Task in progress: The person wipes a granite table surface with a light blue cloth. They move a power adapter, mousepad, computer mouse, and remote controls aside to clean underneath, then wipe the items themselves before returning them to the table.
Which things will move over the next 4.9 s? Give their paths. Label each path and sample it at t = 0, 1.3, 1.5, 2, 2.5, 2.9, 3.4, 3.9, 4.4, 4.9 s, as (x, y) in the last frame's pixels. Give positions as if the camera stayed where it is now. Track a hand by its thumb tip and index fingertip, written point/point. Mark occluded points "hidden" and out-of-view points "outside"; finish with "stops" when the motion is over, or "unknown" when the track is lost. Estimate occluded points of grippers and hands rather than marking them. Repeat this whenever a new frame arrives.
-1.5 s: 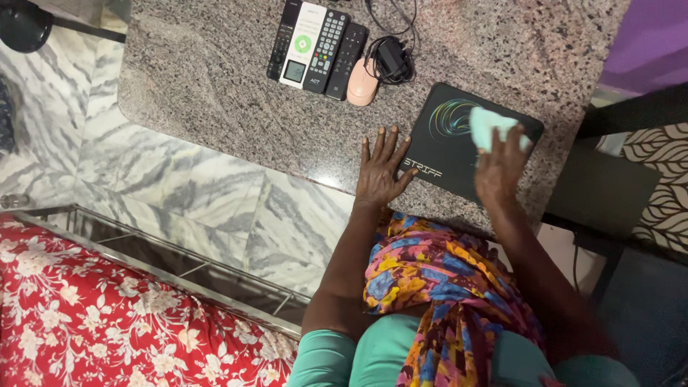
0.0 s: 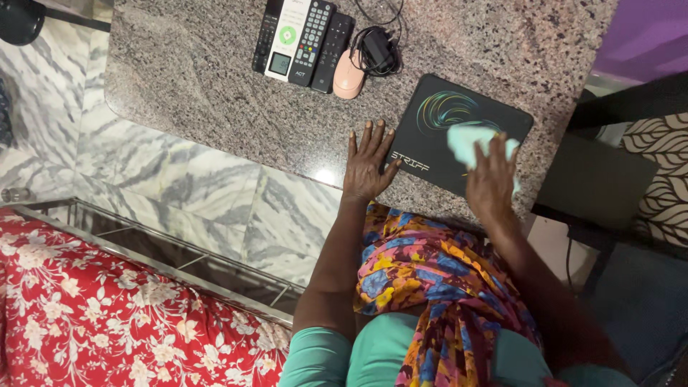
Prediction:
light blue cloth: (479, 148) (419, 158) (425, 121) (422, 155) (468, 125) (501, 142) (478, 176) (440, 167) (449, 104) (451, 110)
right hand: (469, 168)/(480, 144) (417, 173)/(413, 150) (424, 140)/(426, 118) (419, 173)/(418, 150) (454, 142)/(462, 119) (494, 165)/(503, 139) (478, 194)/(482, 171) (439, 176)/(434, 156) (439, 119)/(444, 92) (443, 129)/(447, 103)

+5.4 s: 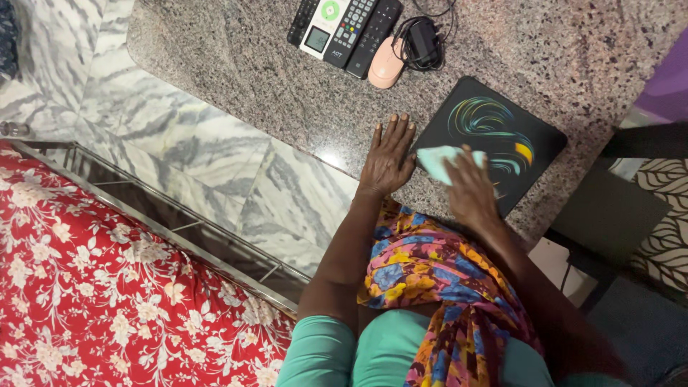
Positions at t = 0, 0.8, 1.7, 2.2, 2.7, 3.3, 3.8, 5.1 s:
light blue cloth: (448, 164) (533, 157) (503, 162) (454, 117) (440, 139) (490, 150) (494, 146) (425, 154)
left hand: (412, 156)/(412, 124) (412, 159)/(410, 127) (415, 159)/(413, 125) (415, 160)/(416, 130) (409, 156)/(406, 125) (410, 159)/(408, 129) (354, 145)/(330, 115) (350, 125)/(319, 103)
right hand: (444, 183)/(446, 157) (514, 177)/(531, 153) (482, 178)/(497, 154) (444, 131)/(449, 107) (432, 158)/(431, 131) (476, 168)/(488, 142) (481, 163)/(493, 141) (423, 172)/(421, 147)

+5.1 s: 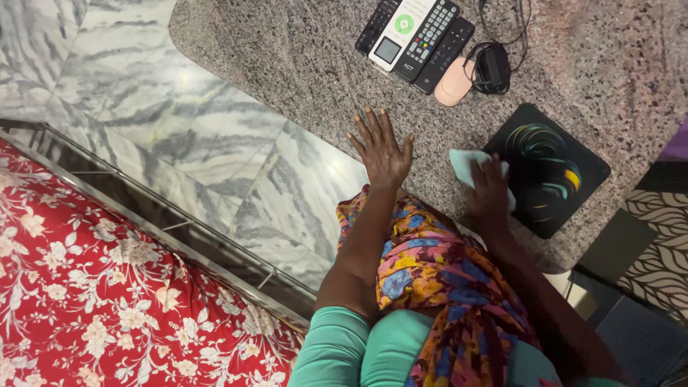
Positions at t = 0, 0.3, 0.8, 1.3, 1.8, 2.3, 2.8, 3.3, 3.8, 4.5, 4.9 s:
light blue cloth: (477, 171) (444, 138) (474, 213) (573, 232) (544, 191) (583, 102) (602, 48) (559, 34) outside (662, 11) (596, 83)
left hand: (410, 135)/(382, 109) (409, 136)/(381, 111) (405, 135)/(379, 110) (413, 135)/(386, 112) (480, 185)/(482, 149) (484, 183)/(484, 146) (487, 180)/(488, 141) (488, 176)/(487, 142) stops
right hand: (472, 188)/(475, 163) (435, 155)/(442, 128) (470, 229)/(466, 203) (560, 248)/(579, 235) (538, 211)/(547, 189) (567, 115)/(585, 95) (578, 61)/(600, 37) (543, 55)/(557, 24) outside (635, 28)/(667, 8) (580, 101)/(594, 72)

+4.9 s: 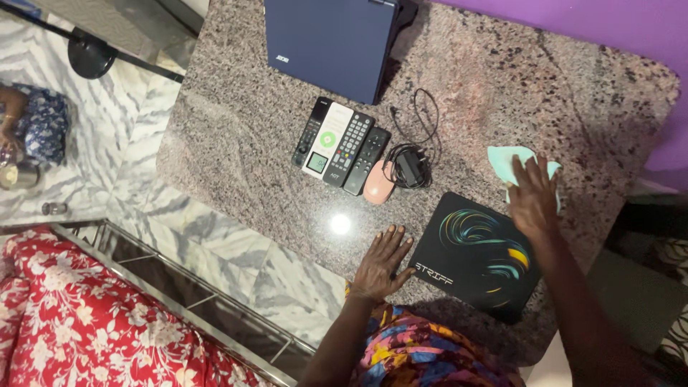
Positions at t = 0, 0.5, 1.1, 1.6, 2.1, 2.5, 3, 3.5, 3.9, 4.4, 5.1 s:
light blue cloth: (521, 169) (517, 132) (588, 179) (443, 244) (500, 272) (487, 288) (526, 248) (487, 276) (499, 272) (537, 215) (578, 219)
left hand: (414, 271)/(410, 238) (414, 270)/(409, 239) (413, 272)/(410, 241) (408, 274)/(404, 243) (404, 276)/(403, 246) (439, 279)/(444, 247) (440, 280)/(441, 244) (441, 280)/(441, 245) (465, 257)/(474, 230) (476, 261)/(471, 222) (488, 255)/(478, 214)
right hand: (509, 187)/(517, 158) (505, 150)/(512, 123) (571, 193)/(587, 175) (437, 256)/(433, 238) (489, 283)/(496, 265) (475, 302)/(478, 281) (511, 259)/(524, 241) (475, 288)/(480, 266) (487, 285)/(491, 262) (520, 228)/(535, 206) (554, 231)/(577, 210)

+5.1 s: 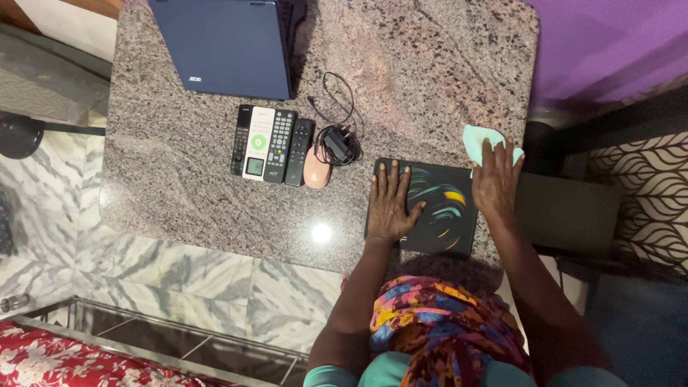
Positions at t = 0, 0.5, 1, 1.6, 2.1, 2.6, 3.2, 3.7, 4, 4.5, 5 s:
light blue cloth: (490, 147) (495, 108) (481, 140) (471, 99) (459, 93) (515, 28) (521, 105) (507, 144) (472, 118) (454, 155) (448, 150)
left hand: (424, 201)/(405, 167) (425, 199)/(403, 165) (436, 184)/(413, 152) (433, 167)/(421, 136) (432, 165)/(421, 136) (430, 166)/(419, 137) (430, 164)/(420, 137) (431, 166)/(420, 138) (429, 163)/(420, 137) (424, 162)/(416, 139) (376, 229)/(370, 199)
right hand: (476, 165)/(488, 140) (478, 125)/(493, 101) (469, 161)/(479, 133) (460, 119)/(467, 91) (452, 113)/(457, 86) (495, 40)/(518, 19) (516, 98)/(531, 98) (483, 158)/(510, 134) (457, 133)/(475, 107) (437, 172)/(437, 145) (433, 165)/(435, 140)

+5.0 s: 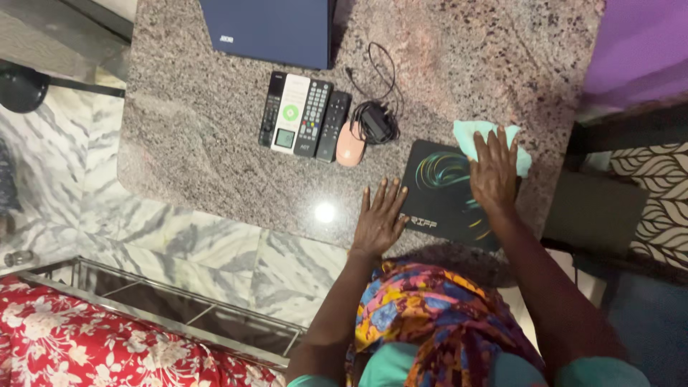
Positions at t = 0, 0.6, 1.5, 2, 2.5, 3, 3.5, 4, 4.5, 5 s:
light blue cloth: (490, 144) (434, 203) (466, 219) (435, 205) (443, 183) (488, 193) (490, 233) (508, 239) (424, 241) (451, 235)
left hand: (408, 218)/(404, 188) (406, 218)/(402, 188) (396, 220)/(402, 191) (395, 218)/(397, 190) (405, 224)/(400, 190) (411, 228)/(399, 188) (413, 228)/(402, 190) (415, 226)/(402, 189) (405, 215)/(397, 187) (399, 212)/(391, 185)
right hand: (472, 159)/(478, 133) (428, 225)/(419, 207) (462, 239)/(458, 219) (424, 220)/(420, 201) (431, 199)/(431, 177) (471, 205)/(481, 185) (477, 251)/(481, 227) (496, 249)/(500, 231) (420, 263)/(414, 240) (449, 255)/(437, 236)

